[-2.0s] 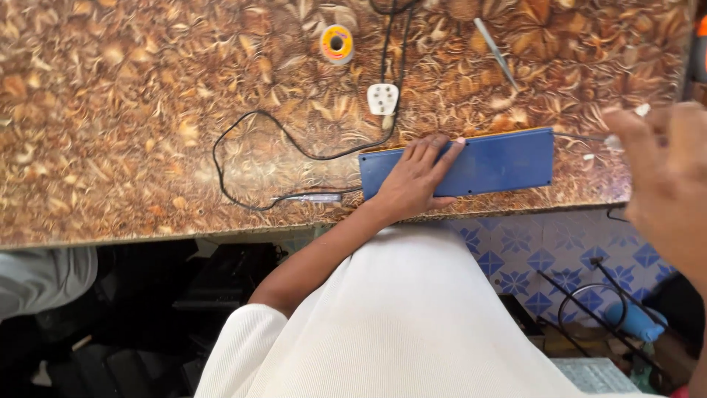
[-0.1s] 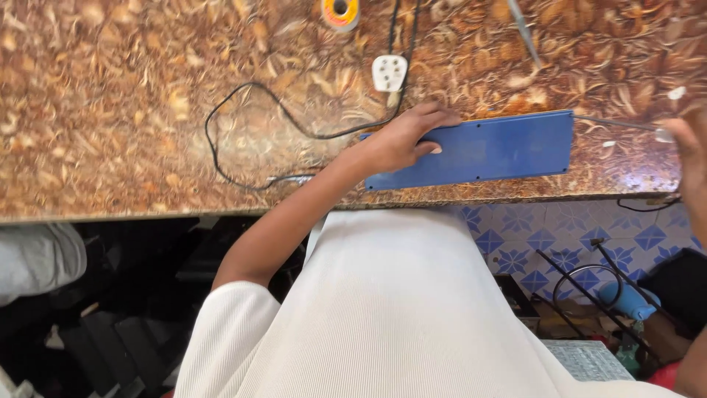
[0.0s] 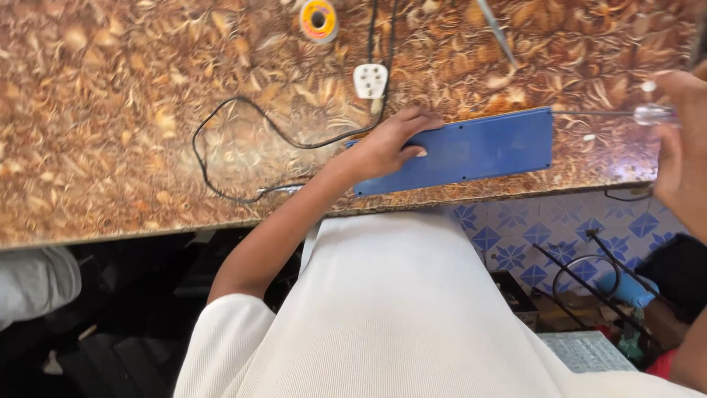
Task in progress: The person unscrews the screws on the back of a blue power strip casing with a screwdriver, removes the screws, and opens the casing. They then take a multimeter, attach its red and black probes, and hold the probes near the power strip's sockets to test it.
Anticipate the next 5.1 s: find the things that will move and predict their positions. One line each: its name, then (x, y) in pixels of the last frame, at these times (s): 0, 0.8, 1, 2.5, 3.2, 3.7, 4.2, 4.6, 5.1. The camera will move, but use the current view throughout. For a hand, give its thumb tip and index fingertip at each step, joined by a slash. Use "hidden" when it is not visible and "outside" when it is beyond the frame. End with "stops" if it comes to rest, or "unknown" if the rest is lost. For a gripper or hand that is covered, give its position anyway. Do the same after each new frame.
yellow and blue power strip: (453, 153) (453, 153) (453, 152) (516, 142) (467, 148) (476, 141) (487, 143) (484, 140) (498, 126)
long screwdriver with purple handle: (630, 114) (644, 116) (641, 114) (597, 161) (601, 134) (602, 135) (609, 132) (600, 130) (600, 130)
left hand: (425, 156)/(444, 122) (427, 155)/(445, 123) (427, 156)/(443, 124) (439, 179)/(475, 123) (454, 139)/(472, 115) (462, 117)/(469, 111) (414, 100)/(433, 91) (343, 134)/(343, 121) (344, 177)/(341, 174)
right hand: (631, 135)/(637, 119) (646, 127)/(672, 99) (653, 116)/(679, 100) (591, 176)/(607, 167) (573, 165)/(596, 158) (581, 163)/(606, 154) (591, 163)/(610, 154) (484, 173)/(534, 125) (470, 168)/(462, 112)

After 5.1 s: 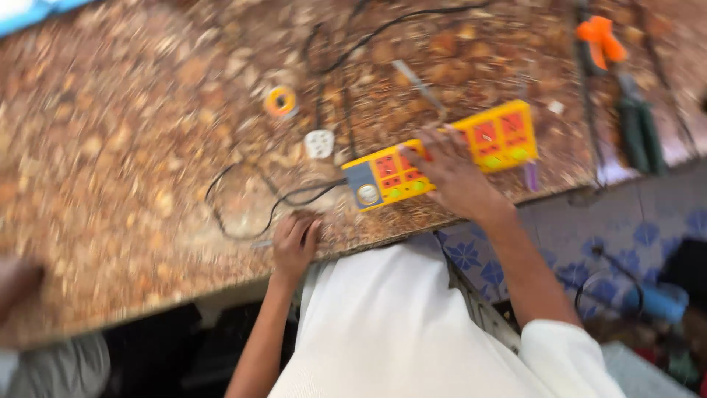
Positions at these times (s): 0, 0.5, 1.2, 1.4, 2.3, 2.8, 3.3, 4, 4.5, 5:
yellow and blue power strip: (440, 156) (428, 133) stops
small clear tester screwdriver: (271, 242) (323, 212) (405, 165) (523, 146) (618, 118) stops
left hand: (317, 221)/(314, 218) (305, 208)/(310, 213) (326, 183)/(336, 166) (370, 200)/(377, 195) (597, 179)/(598, 179) outside outside outside outside outside
right hand: (425, 195)/(402, 149) (430, 157)/(394, 126) (419, 211)/(421, 202) (531, 186)/(523, 187) (631, 162)/(629, 160) outside outside outside outside outside

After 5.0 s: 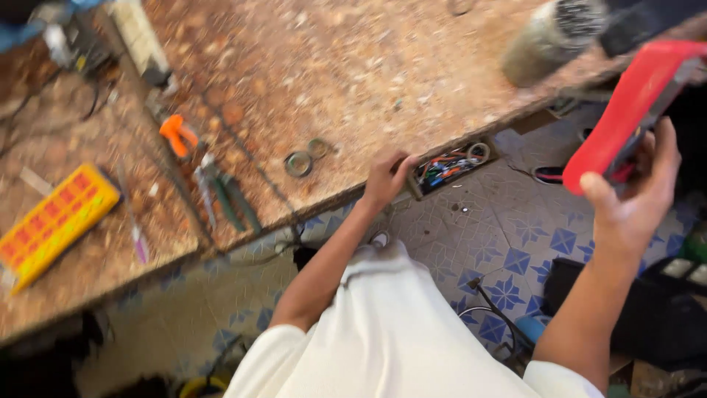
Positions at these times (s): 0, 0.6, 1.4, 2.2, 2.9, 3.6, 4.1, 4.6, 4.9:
red digital multimeter: (630, 116) (297, 191) (241, 163) (247, 77) stops
red test probe with lead: hidden hidden (274, 265) (334, 267) (331, 197) (402, 255) (463, 280) (476, 274) (472, 268)
black test probe with lead: hidden hidden (292, 256) (339, 278) (334, 205) (405, 261) (468, 282) (478, 268) (473, 261)
left hand: (414, 157)/(412, 158) (283, 207)/(290, 185) (213, 168)/(239, 151) (236, 77)/(248, 80) (329, 265)/(330, 257) (262, 200)/(275, 220) (252, 191)/(267, 210) (283, 212)/(291, 222) (299, 217)/(302, 237)
right hand: (584, 178)/(663, 127) (309, 251)/(308, 202) (277, 261)/(276, 256) (325, 265)/(324, 275) (329, 214)/(323, 207) (387, 251)/(387, 248) (459, 268)/(458, 272) (474, 252)/(461, 261) (468, 245)/(455, 251)

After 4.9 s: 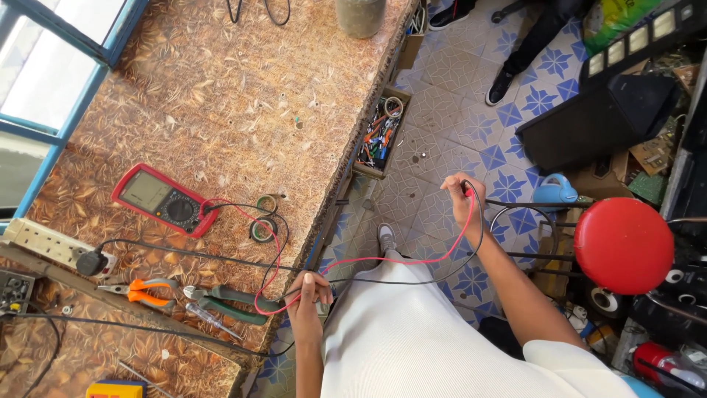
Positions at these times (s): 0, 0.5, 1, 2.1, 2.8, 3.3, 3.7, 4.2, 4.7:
red test probe with lead: (468, 192) (291, 156) hidden hidden hidden (254, 133) stops
black test probe with lead: (464, 187) (282, 152) (270, 144) stops
green spray can: hidden hidden hidden (261, 289) (266, 331) (316, 308) (392, 224) (463, 167) (540, 79)
left hand: (308, 275)/(325, 288) (195, 242)/(215, 236) outside (271, 288)/(258, 305) (272, 318)/(259, 337) (320, 297)/(314, 319) (406, 232)/(382, 225) (444, 191)/(442, 183) (448, 128)/(442, 124)
right hand: (450, 178)/(446, 191) (301, 175)/(291, 169) (275, 150)/(255, 143) (366, 263)/(345, 248) (367, 254)/(348, 239) (378, 254)/(368, 250) (393, 213)/(389, 225) (471, 158)/(458, 165) (552, 66)/(530, 75)

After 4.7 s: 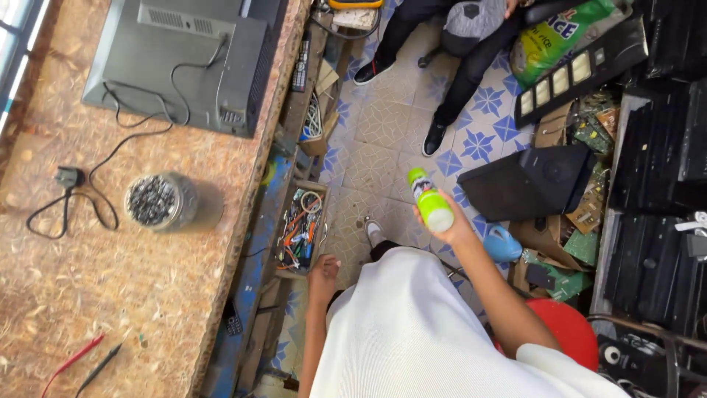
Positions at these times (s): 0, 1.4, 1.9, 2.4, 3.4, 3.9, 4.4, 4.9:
red test probe with lead: (80, 354) (80, 354) (80, 354) (80, 354) (80, 354) (95, 334) outside outside
black test probe with lead: (101, 367) (101, 367) (101, 367) (101, 367) (101, 367) (107, 328) outside outside
left hand: (337, 264)/(333, 257) (313, 385)/(314, 377) outside outside outside outside outside outside
right hand: (439, 188)/(420, 194) (340, 326)/(335, 318) outside outside outside (128, 318)/(124, 317) outside outside

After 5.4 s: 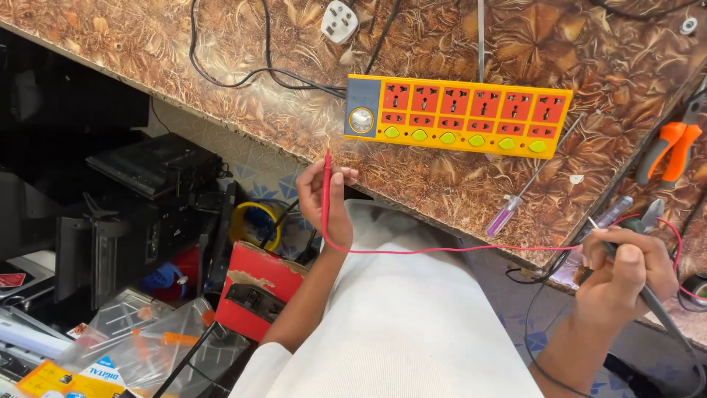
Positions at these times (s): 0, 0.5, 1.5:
red test probe with lead: (327, 182) (326, 164) (311, 103)
black test probe with lead: (641, 287) (662, 328) (530, 276)
left hand: (337, 176)/(325, 162) (337, 144)/(323, 134) (320, 88)/(346, 61)
right hand: (631, 250)/(601, 245) (655, 288)/(630, 282) (507, 243)/(531, 242)

